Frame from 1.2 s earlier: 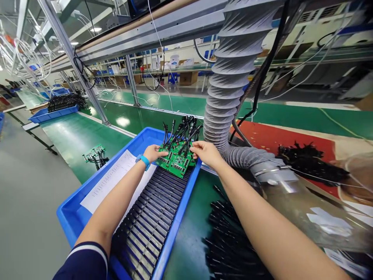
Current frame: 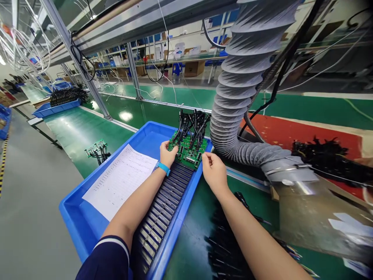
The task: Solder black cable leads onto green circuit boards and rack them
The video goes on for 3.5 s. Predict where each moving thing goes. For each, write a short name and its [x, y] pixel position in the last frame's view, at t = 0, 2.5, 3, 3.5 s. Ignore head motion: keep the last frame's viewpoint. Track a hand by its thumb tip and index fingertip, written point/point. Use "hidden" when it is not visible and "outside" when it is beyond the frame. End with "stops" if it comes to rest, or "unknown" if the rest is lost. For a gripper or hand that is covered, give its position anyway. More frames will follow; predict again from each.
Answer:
green circuit boards with black leads: [188, 152] [203, 141] stops
left hand: [173, 142]/[171, 139] [282, 256]/[278, 244] outside outside

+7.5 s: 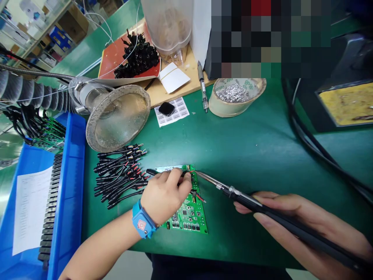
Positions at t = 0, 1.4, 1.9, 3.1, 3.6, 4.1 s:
soldering iron: hidden hidden [317, 200] hidden hidden [277, 224]
black cable with red wire tip: [163, 175] [160, 167] stops
black cable with red wire tip: [188, 192] [169, 189] [174, 195] [170, 205] [167, 199] [167, 198]
left hand: [183, 179]/[188, 174] [165, 174]/[176, 162] [178, 200]/[185, 188] [193, 204]/[192, 194] [186, 202]/[191, 194] [187, 202]/[192, 200]

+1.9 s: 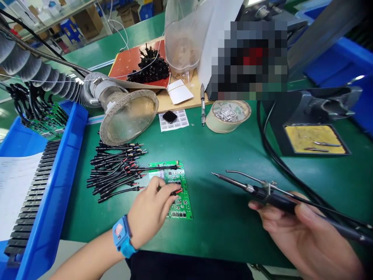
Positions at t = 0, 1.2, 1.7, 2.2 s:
soldering iron: [280, 202] hidden hidden [250, 222]
black cable with red wire tip: [169, 192] [163, 202] [162, 195] [161, 194]
left hand: [172, 196]/[179, 187] [184, 202]/[184, 194] [179, 198]/[184, 193] [180, 199]/[184, 199]

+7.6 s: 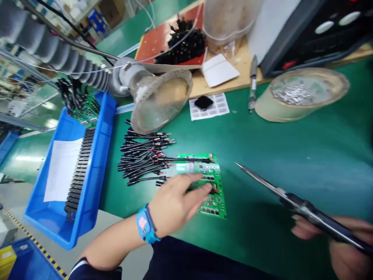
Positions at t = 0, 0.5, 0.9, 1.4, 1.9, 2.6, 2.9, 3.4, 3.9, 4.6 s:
soldering iron: hidden hidden hidden [315, 205] [283, 224] [327, 218] [319, 215] [315, 217] [313, 218] [311, 213]
black cable with red wire tip: [189, 187] [179, 189] stops
black cable with multicolored wire tips: hidden [143, 141] [123, 142] [227, 182] [196, 193] [184, 174] stops
black cable with multicolored wire tips: hidden hidden [121, 148] [212, 191] [207, 214] [189, 185] stops
left hand: [193, 189]/[203, 180] [145, 146]/[147, 144] [128, 144]/[129, 135] [221, 184]/[247, 176] [235, 207]/[239, 195] [204, 178]/[210, 172] [204, 177]/[211, 170] stops

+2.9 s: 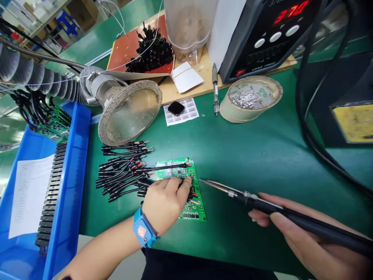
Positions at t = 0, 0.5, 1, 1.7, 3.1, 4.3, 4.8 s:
soldering iron: [279, 212] [276, 214] [275, 215] [273, 210] hidden [273, 207] [282, 206]
left hand: [184, 186]/[190, 178] [184, 185]/[190, 178] [183, 186]/[190, 178] [186, 187]/[191, 179] [187, 185]/[189, 173] [188, 180]/[190, 172] [189, 181]/[190, 173]
right hand: [266, 208]/[258, 196] [255, 211]/[248, 196] [253, 213]/[247, 198] [255, 207]/[248, 194] unknown

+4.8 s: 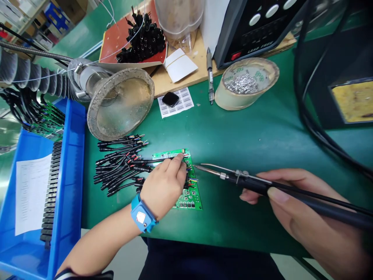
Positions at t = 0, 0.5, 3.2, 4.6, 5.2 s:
soldering iron: [274, 191] [297, 201] hidden [279, 244] [279, 246]
black cable with multicolored wire tips: [168, 185] [158, 191] [174, 214] [173, 212] [171, 212]
left hand: [184, 172]/[185, 164] [174, 180]/[180, 163] [191, 207]/[192, 205] [192, 207]/[192, 206] [192, 209]/[198, 202]
right hand: [264, 184]/[260, 179] [279, 201]/[271, 175] unknown

